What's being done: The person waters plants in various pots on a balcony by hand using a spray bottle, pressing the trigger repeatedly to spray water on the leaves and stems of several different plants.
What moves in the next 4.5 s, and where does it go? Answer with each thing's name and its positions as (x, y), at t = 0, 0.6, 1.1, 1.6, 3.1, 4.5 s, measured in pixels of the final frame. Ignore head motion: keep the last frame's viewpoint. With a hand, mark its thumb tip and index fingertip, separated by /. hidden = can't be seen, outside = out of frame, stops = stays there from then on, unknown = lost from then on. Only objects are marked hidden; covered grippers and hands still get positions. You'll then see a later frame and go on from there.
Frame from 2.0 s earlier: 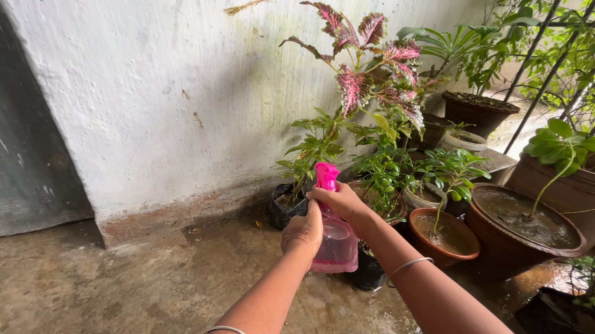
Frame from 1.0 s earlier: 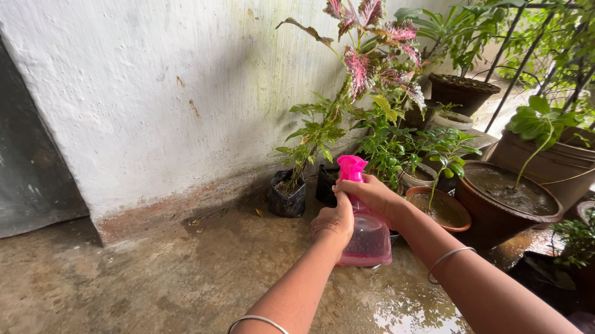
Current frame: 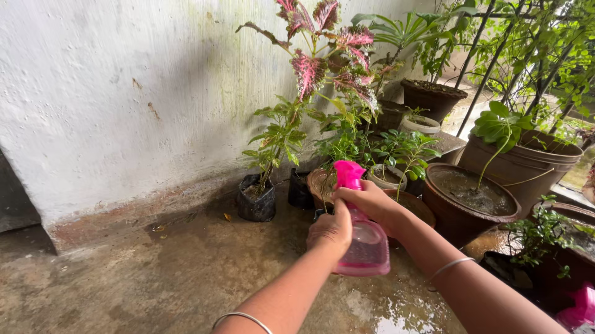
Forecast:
pink spray bottle: (359, 228) (400, 233) (397, 214) (427, 227) (393, 213) (412, 208)
left hand: (337, 195)/(334, 224) (379, 201)/(372, 226) (377, 185)/(363, 211) (410, 201)/(398, 215) (382, 178)/(390, 202) (407, 174)/(413, 207)
right hand: (336, 194)/(335, 191) (379, 197)/(377, 198) (378, 182)/(374, 182) (410, 197)/(399, 192) (383, 177)/(378, 178) (401, 172)/(395, 180)

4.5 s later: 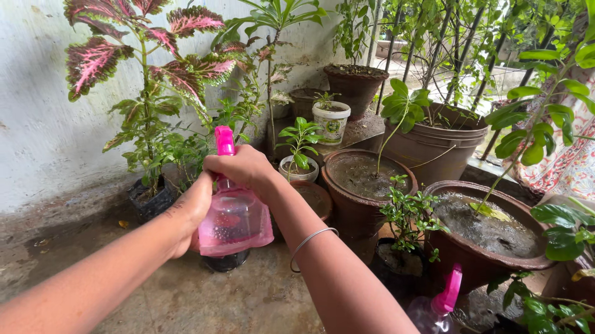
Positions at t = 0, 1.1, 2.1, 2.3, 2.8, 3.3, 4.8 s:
pink spray bottle: (232, 201) (275, 183) (284, 187) (290, 188) (292, 192) (296, 188) (294, 157)
left hand: (212, 166)/(239, 199) (251, 147)/(267, 179) (255, 161)/(265, 179) (260, 159)/(275, 176) (260, 158)/(274, 182) (268, 155)/(280, 188) (278, 125)/(298, 158)
right hand: (208, 165)/(221, 173) (252, 144)/(256, 148) (253, 156)/(257, 158) (259, 157)/(265, 159) (262, 159)/(271, 163) (268, 154)/(277, 157) (281, 119)/(287, 124)

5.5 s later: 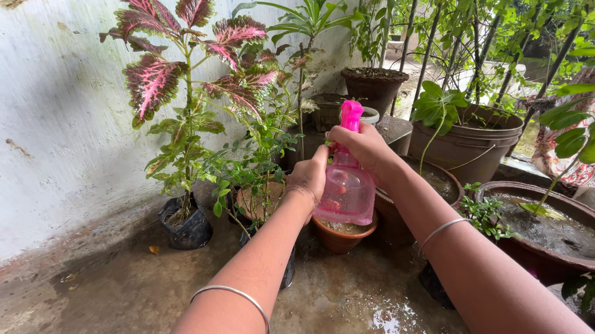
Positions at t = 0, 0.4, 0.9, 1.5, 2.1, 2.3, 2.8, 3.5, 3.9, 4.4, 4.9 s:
pink spray bottle: (346, 173) (363, 178) (384, 196) (400, 208) (414, 205) (431, 190) (460, 198) (470, 204) (457, 194) (461, 187) (465, 181)
left hand: (325, 144)/(321, 167) (342, 148)/(341, 174) (365, 167)/(366, 194) (380, 174)/(368, 195) (392, 173)/(396, 200) (418, 159)/(429, 183) (443, 169)/(433, 195) (451, 175)/(448, 196) (439, 169)/(451, 180) (447, 155)/(461, 168) (446, 148)/(427, 174)
right hand: (332, 133)/(337, 135) (348, 139)/(351, 143) (364, 157)/(365, 159) (378, 171)/(377, 172) (396, 167)/(395, 167) (414, 145)/(418, 147) (443, 156)/(444, 160) (454, 162)/(454, 166) (452, 150)/(452, 154) (464, 137)/(461, 146) (458, 136)/(459, 141)

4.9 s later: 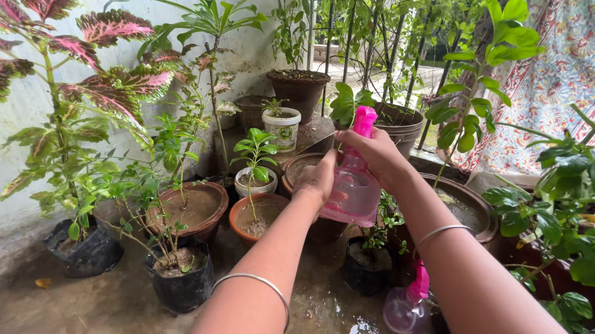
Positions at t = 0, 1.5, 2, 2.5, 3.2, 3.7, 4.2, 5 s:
pink spray bottle: (354, 176) (340, 195) (331, 191) (306, 185) (267, 172) (261, 159) (260, 139) (297, 145)
left hand: (335, 146)/(328, 172) (326, 168)/(320, 191) (317, 165)/(313, 189) (285, 157)/(293, 188) (247, 140)/(245, 173) (237, 127)/(249, 168) (227, 106)/(256, 127) (269, 113)/(276, 147)
right hand: (341, 135)/(346, 139) (329, 163)/(335, 163) (320, 161)/(326, 159) (285, 153)/(288, 150) (242, 138)/(247, 141) (235, 124)/(240, 120) (233, 100)/(235, 96) (275, 109)/(269, 98)

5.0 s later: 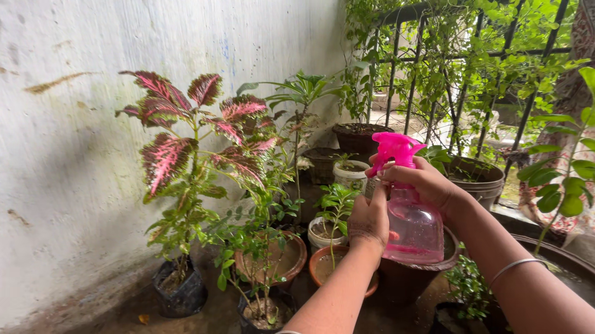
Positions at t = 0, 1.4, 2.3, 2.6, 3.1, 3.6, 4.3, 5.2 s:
pink spray bottle: (408, 207) (422, 241) (419, 206) (419, 204) (416, 218) (440, 212) (438, 209) (435, 208)
left hand: (384, 177)/(381, 206) (391, 216)/(392, 234) (397, 180)/(414, 186) (402, 178)/(409, 201) (408, 186)/(427, 201) (436, 185)/(445, 202) (416, 187)/(421, 205) (422, 185)/(435, 194)
right hand: (388, 173)/(375, 161) (390, 212)/(386, 214) (401, 173)/(398, 167) (403, 163)/(406, 165) (414, 183)/(425, 185) (438, 173)/(447, 174) (429, 173)/(443, 164) (440, 171)/(449, 168)

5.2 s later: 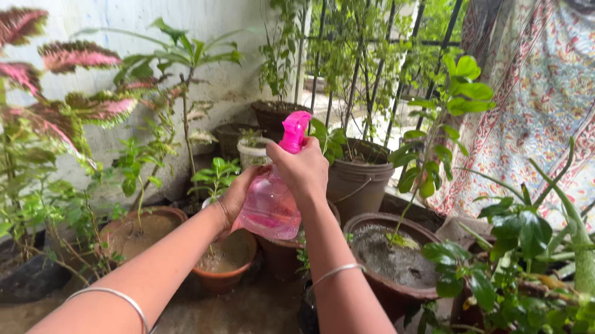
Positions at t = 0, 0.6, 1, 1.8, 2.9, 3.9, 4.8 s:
pink spray bottle: (277, 186) (311, 173) (304, 165) (318, 152) (437, 184) (455, 188) (484, 191)
left hand: (261, 162)/(285, 172) (300, 151)/(324, 165) (291, 136)/(310, 151) (293, 119)/(312, 135) (420, 145)/(437, 173) (441, 152)/(453, 187) (445, 159)/(474, 171)
right hand: (273, 148)/(297, 147) (303, 137)/(320, 140) (293, 125)/(306, 127) (309, 111)/(322, 114) (433, 137)/(438, 144) (446, 141)/(451, 144) (473, 137)/(498, 138)

